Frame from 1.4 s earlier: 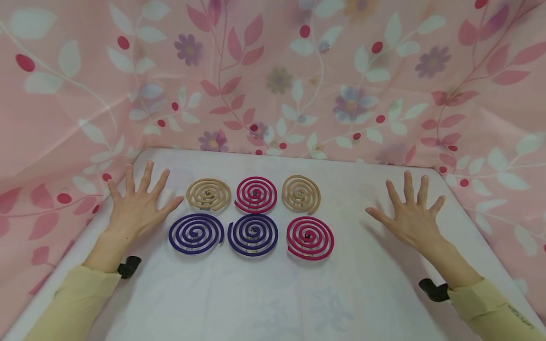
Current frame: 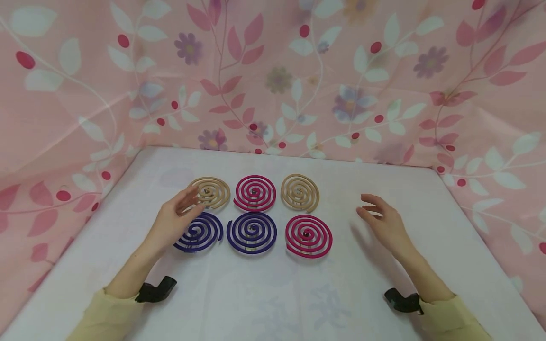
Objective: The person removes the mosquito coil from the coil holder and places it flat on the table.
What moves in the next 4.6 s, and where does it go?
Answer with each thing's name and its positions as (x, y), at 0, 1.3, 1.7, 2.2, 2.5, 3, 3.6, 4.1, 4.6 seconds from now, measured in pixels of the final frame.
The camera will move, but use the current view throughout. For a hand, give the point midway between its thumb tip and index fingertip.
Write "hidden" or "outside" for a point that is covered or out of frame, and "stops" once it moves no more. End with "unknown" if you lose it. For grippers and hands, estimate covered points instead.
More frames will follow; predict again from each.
left hand: (198, 196) (272, 218) (284, 221) (292, 231) (294, 232) (294, 235) (293, 233) (291, 230) (290, 229)
right hand: (358, 203) (337, 202) (330, 212) (323, 222) (322, 225) (321, 228) (320, 229) (322, 222) (322, 223)

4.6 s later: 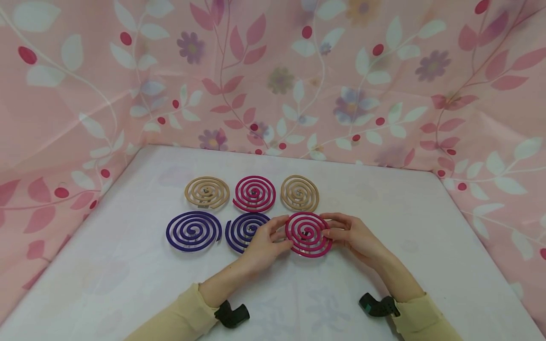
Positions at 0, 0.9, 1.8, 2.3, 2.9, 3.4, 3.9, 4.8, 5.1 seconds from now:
pink mosquito coil: (309, 234) (327, 204) (343, 187) (350, 180) (354, 175) (350, 173) (349, 178) stops
left hand: (290, 230) (304, 199) (320, 184) (331, 177) (330, 173) (329, 174) (333, 180) (332, 185) (332, 185)
right hand: (321, 224) (345, 198) (365, 186) (372, 179) (376, 172) (371, 169) (369, 175) (368, 181) (366, 182)

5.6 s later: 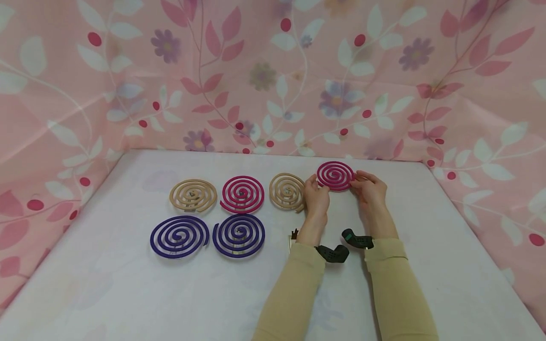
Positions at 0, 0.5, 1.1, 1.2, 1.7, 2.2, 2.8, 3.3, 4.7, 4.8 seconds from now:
left hand: (321, 181) (322, 179) (324, 179) (324, 179) (323, 179) (325, 176) (294, 171) (273, 178) (268, 186) (269, 186)
right hand: (354, 176) (353, 177) (354, 177) (353, 178) (353, 178) (350, 167) (329, 160) (323, 172) (311, 189) (310, 189)

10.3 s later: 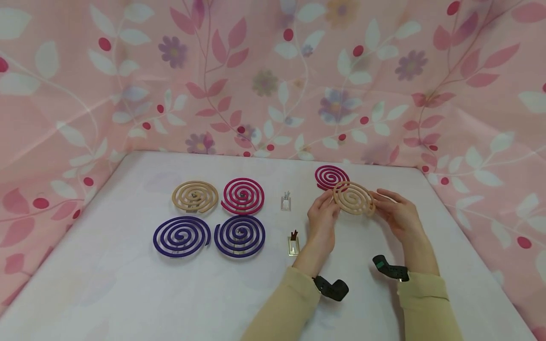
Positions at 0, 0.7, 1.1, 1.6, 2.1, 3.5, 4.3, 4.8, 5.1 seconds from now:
beige mosquito coil: (354, 198) (345, 204) stops
left hand: (336, 198) (328, 202) (327, 202) stops
right hand: (376, 194) (367, 199) (364, 201) (366, 203) (366, 203) (369, 201) (364, 201) stops

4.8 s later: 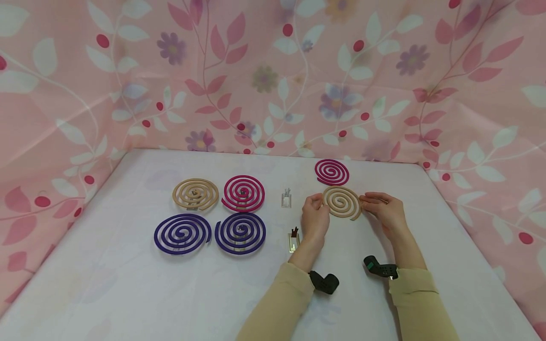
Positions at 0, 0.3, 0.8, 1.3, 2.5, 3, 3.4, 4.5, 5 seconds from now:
left hand: (324, 201) (324, 201) (329, 203) (289, 213) (212, 223) (211, 224) (212, 225) stops
right hand: (364, 199) (364, 200) (364, 194) (333, 184) (268, 216) (260, 226) (260, 229) stops

